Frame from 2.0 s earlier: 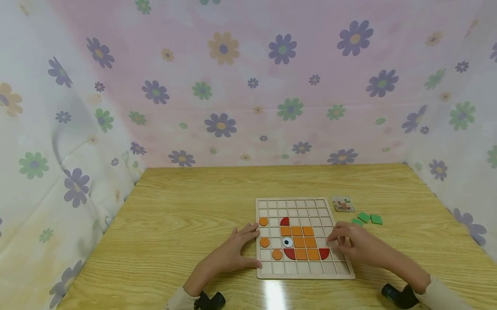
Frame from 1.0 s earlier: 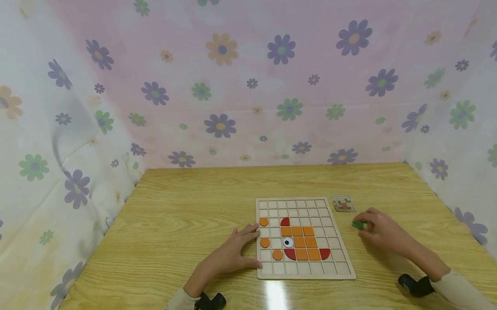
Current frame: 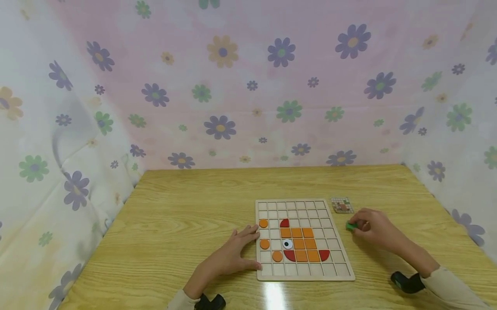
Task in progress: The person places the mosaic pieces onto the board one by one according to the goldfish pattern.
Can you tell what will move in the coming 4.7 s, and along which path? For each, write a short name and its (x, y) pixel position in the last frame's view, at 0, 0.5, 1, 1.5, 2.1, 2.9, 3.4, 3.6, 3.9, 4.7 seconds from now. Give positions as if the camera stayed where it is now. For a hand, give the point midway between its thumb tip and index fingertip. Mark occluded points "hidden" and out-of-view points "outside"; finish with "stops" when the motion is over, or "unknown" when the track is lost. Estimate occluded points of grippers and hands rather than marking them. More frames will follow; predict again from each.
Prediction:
green square tile: (352, 226) (336, 223) (323, 222) (317, 223) stops
green square tile: (363, 218) (363, 218) (363, 218) (363, 218) (363, 218) (363, 218) (364, 219) (364, 219) (363, 220) (352, 223)
right hand: (356, 230) (342, 226) (328, 225) (322, 226) (322, 225) (351, 222) (363, 224) (366, 224) (367, 222) (359, 226)

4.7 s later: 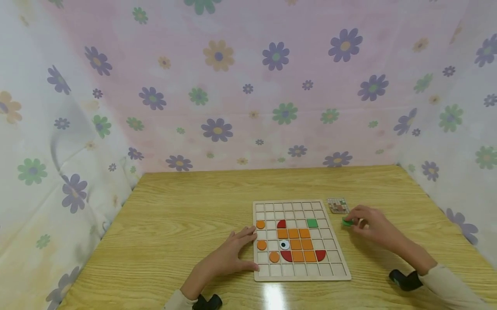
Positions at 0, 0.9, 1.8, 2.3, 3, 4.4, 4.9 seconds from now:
green square tile: (348, 223) (327, 231) (315, 233) stops
right hand: (354, 226) (333, 233) (320, 238) (320, 238) (341, 229) (372, 225) (347, 222)

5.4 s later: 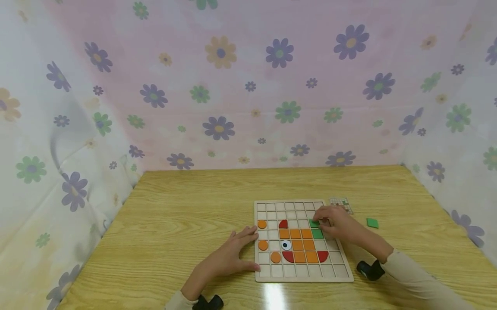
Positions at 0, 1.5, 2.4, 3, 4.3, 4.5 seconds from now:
right hand: (321, 225) (318, 221) (322, 236) (320, 235) (317, 222) (317, 223)

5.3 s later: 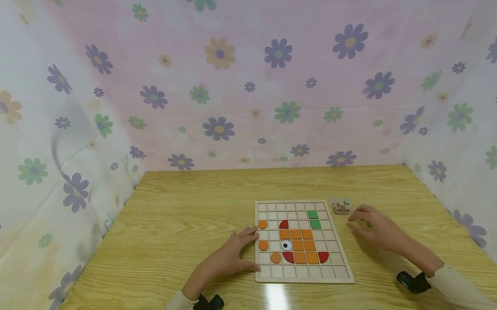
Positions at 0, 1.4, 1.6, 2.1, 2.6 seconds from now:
green square tile: hidden (362, 223) (353, 221) (333, 222) (327, 224)
right hand: (356, 228) (367, 224) (358, 224) (338, 224) (332, 227)

